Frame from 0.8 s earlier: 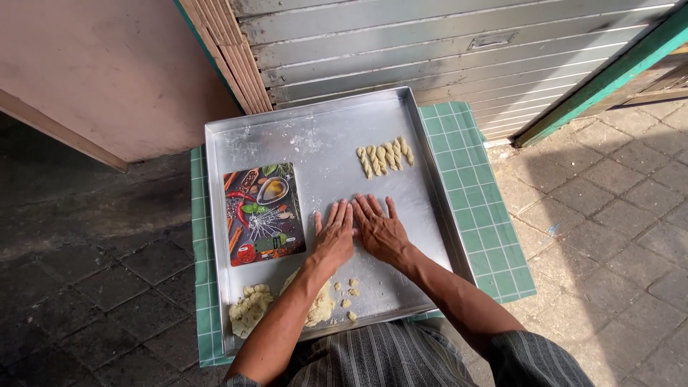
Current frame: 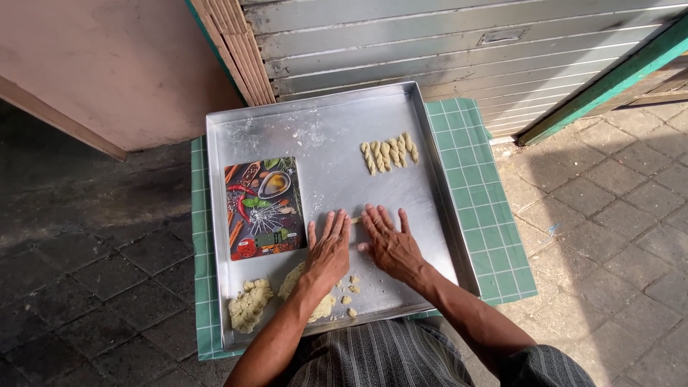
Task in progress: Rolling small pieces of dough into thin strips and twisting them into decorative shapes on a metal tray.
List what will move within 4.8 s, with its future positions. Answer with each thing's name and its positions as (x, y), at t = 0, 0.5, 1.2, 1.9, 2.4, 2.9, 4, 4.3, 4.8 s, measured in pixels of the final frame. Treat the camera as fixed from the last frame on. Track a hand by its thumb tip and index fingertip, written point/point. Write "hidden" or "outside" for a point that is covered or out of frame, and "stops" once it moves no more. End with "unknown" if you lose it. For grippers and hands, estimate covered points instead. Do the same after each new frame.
left hand: (337, 250)/(346, 219) (316, 256)/(321, 216) (328, 267)/(337, 232) (349, 257)/(352, 228) (357, 251)/(354, 221) (359, 241)/(353, 211) (347, 260)/(355, 227) (344, 258)/(354, 225) (312, 262)/(323, 223)
right hand: (356, 247)/(363, 214) (342, 242)/(351, 208) (344, 256)/(354, 219) (359, 261)/(365, 229) (354, 252)/(360, 221) (357, 241)/(359, 211) (362, 253)/(368, 220) (361, 253)/(369, 219) (338, 241)/(349, 207)

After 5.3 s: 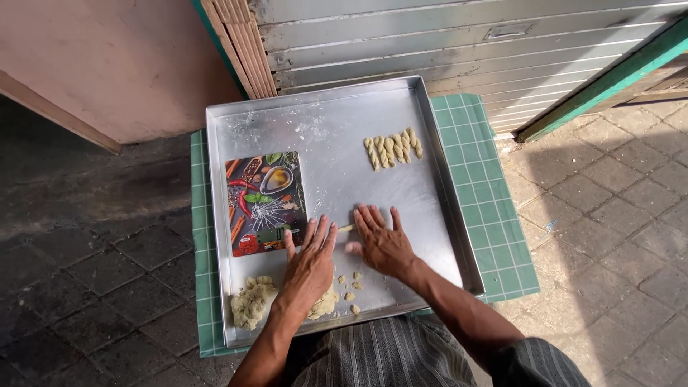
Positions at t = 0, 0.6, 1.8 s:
thin pale dough strip: (347, 228) (365, 217) (363, 215)
left hand: (324, 264)/(332, 229) (341, 226)/(343, 222) (355, 240)/(355, 210)
right hand: (347, 249)/(357, 213) (381, 222)/(382, 216) (367, 240)/(365, 211)

